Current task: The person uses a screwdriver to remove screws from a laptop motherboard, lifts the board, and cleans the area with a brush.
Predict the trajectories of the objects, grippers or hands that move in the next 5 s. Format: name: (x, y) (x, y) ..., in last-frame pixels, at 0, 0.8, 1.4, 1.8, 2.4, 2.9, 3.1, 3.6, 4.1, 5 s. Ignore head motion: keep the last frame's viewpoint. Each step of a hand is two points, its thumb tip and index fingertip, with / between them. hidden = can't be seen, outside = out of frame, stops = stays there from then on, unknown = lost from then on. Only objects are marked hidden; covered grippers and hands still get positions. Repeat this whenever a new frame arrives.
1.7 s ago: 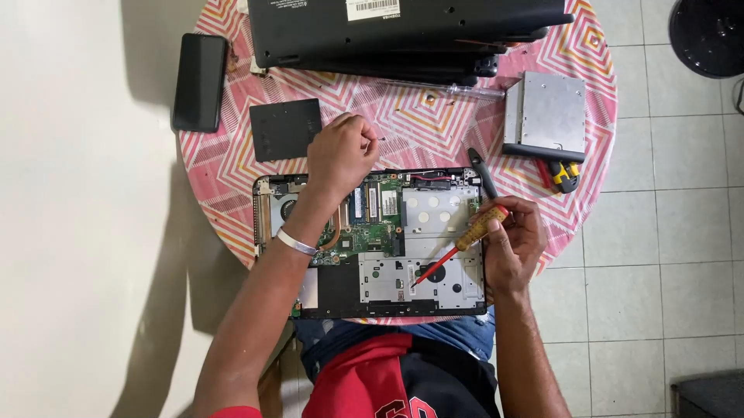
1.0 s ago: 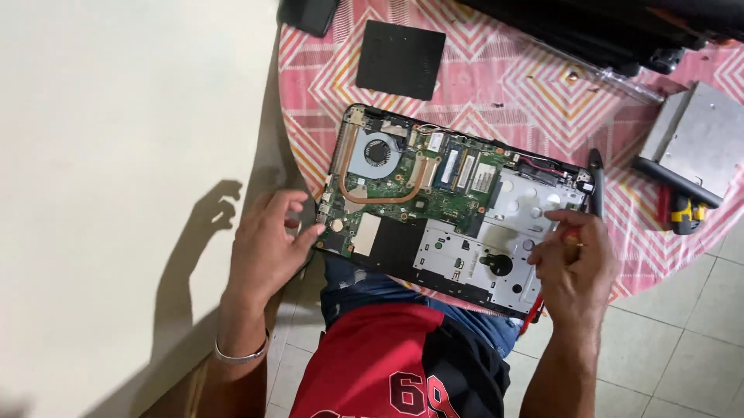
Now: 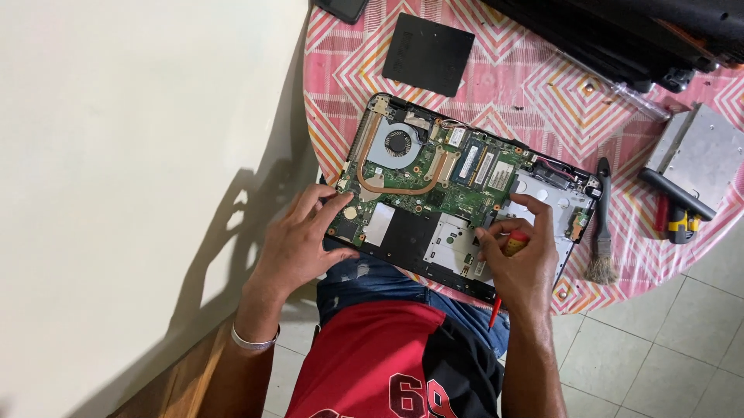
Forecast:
red and yellow screwdriver: (511, 255) (511, 253) (514, 257) (512, 262) (401, 281) (382, 264) (373, 257) (372, 246) (378, 244) (382, 249)
left hand: (352, 256)/(350, 204) (350, 248)/(352, 204) (348, 249)/(349, 212) (334, 253)/(332, 243) (327, 255)/(329, 238) (335, 259)/(333, 241) (334, 260)/(332, 240) (325, 224)/(323, 209) (320, 220)/(320, 211) (323, 216)/(324, 203)
right hand: (480, 231)/(513, 197) (476, 230)/(502, 204) (480, 235)/(502, 210) (486, 236)/(496, 217) (372, 257)/(356, 234) (362, 261)/(363, 238) (355, 256)/(367, 235) (357, 253)/(368, 243) (361, 250)/(363, 240) (361, 249)/(370, 243)

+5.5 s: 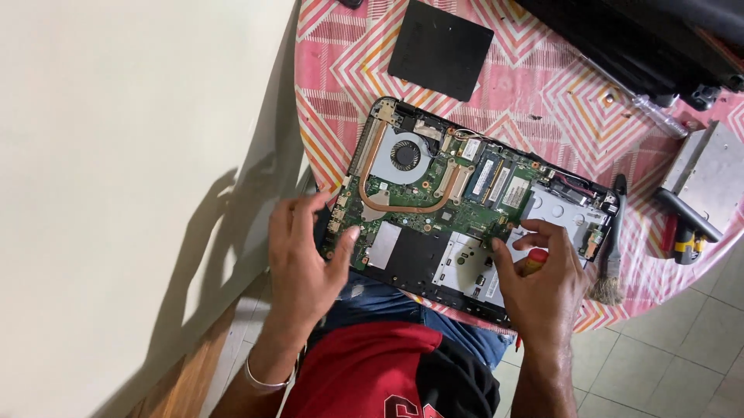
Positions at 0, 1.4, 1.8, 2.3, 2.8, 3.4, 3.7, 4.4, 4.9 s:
red and yellow screwdriver: (534, 262) (547, 251) (551, 251) (555, 251) (558, 251) (556, 253) (556, 256) (549, 251) (549, 249)
left hand: (353, 227)/(329, 200) (349, 189)/(353, 171) (424, 185)/(420, 135) outside outside (383, 139)/(384, 103) (392, 215)/(395, 192) (419, 244)/(441, 187) (404, 220)/(408, 181)
right hand: (495, 243)/(526, 229) (522, 225)/(525, 226) (523, 223)/(528, 230) (531, 224)/(534, 235) (533, 225)/(536, 237) (533, 229)/(529, 233) (531, 232)/(531, 237) (523, 228)/(525, 235) (521, 232)/(526, 236)

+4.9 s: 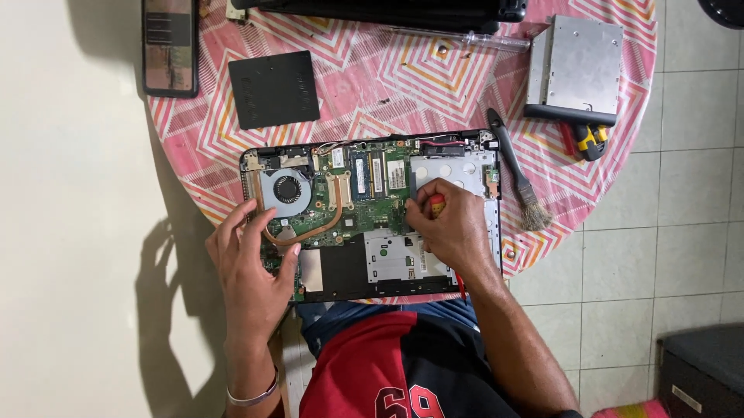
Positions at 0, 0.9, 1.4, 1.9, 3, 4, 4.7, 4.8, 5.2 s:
red and yellow screwdriver: (438, 209) (437, 209) (438, 209) (436, 210) (437, 212) (387, 216) (296, 196) (294, 195) (285, 192)
left hand: (297, 245)/(276, 215) (280, 280)/(263, 275) (274, 281)/(263, 276) (282, 280)/(264, 278) (300, 305)/(266, 271) (282, 263)/(279, 243) (308, 210)/(311, 196) (306, 210)/(310, 193) (311, 206)/(306, 200)
right hand: (406, 207)/(415, 206) (406, 200)/(410, 202) (406, 199)/(411, 206) (406, 201)/(411, 210) (408, 202)/(411, 207) (394, 210)/(407, 195) (249, 229)/(242, 214) (249, 228)/(239, 214) (247, 215)/(231, 188)

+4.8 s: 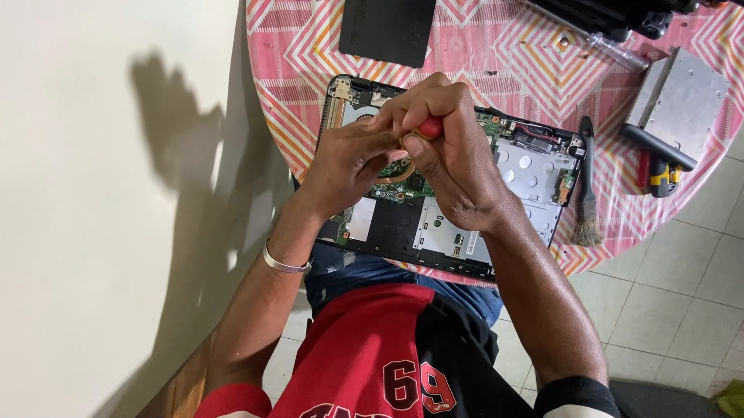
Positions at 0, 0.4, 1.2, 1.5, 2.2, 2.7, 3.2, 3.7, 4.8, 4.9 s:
red and yellow screwdriver: (427, 129) (411, 124) (418, 124) (414, 129) (423, 129) (410, 125) (445, 140) (491, 143) (565, 231) (565, 232)
left hand: (402, 153)/(416, 136) (406, 150)/(404, 143) (432, 145)/(414, 119) (417, 148)/(418, 140) (418, 146)/(416, 124) (408, 132)/(423, 97) (433, 157)/(431, 117) (392, 156)/(384, 151) (401, 159)/(388, 150) (395, 158)/(388, 153)
right hand: (413, 141)/(401, 123) (404, 129)/(394, 94) (407, 176)/(385, 92) (428, 129)/(393, 110) (465, 122)/(407, 120) (402, 139)/(416, 99) (458, 152)/(416, 105) (498, 150)/(488, 109) (605, 234)/(620, 216) (600, 233)/(614, 215)

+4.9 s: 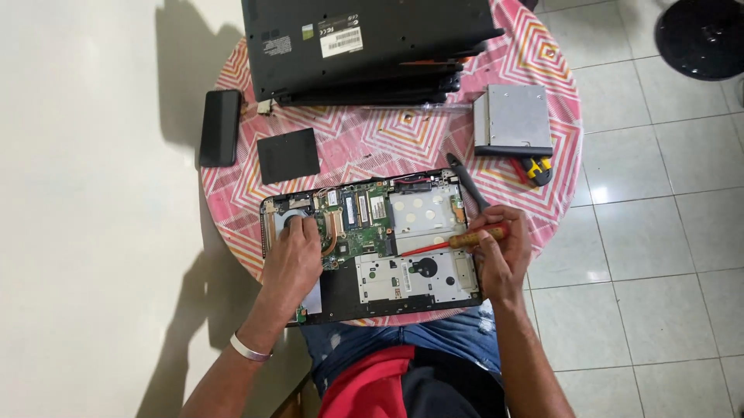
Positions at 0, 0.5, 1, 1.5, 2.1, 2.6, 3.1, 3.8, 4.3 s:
left hand: (314, 235)/(311, 234) (312, 242)/(315, 226) (313, 239)/(317, 220) (319, 233)/(306, 227) (317, 235)/(314, 223) (308, 236)/(309, 229) (316, 235)/(312, 230) (352, 153)/(351, 154) (291, 150)/(302, 149)

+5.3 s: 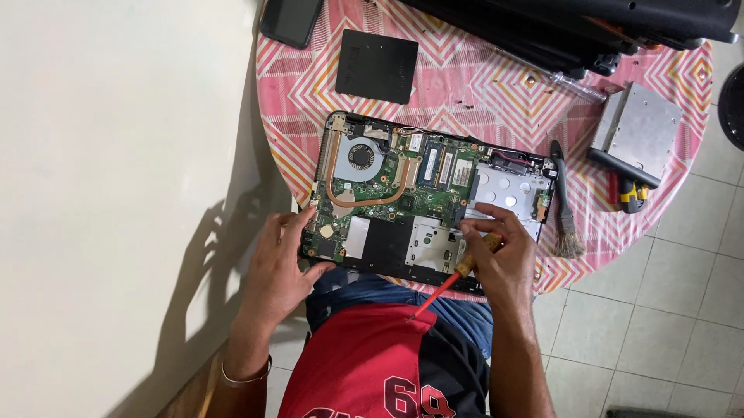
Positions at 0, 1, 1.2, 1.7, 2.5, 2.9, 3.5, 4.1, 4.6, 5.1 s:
red and yellow screwdriver: (465, 265) (457, 269) (453, 266) (453, 265) (454, 269) (455, 272) (461, 274) (465, 282) (468, 281) (484, 246)
green laptop motherboard with fan: (386, 192) (384, 192) (384, 192) (385, 191) (387, 191) (387, 193) (390, 205) (392, 215) (391, 211) (390, 164)
left hand: (330, 267)/(313, 206) (327, 262)/(313, 221) (325, 259)/(315, 224) (308, 252)/(305, 226) (307, 255)/(301, 225) (306, 252)/(308, 242) (315, 278)/(308, 251) (314, 271)/(307, 228) (306, 261)/(305, 220) (298, 175)/(311, 163)
right hand: (466, 227)/(477, 206) (457, 215)/(453, 225) (457, 213)/(453, 221) (458, 211)/(454, 221) (461, 209)/(454, 218) (462, 212)/(455, 221) (466, 219)/(462, 226) (469, 227)/(464, 236) (474, 223)/(469, 231) (500, 171)/(476, 203)

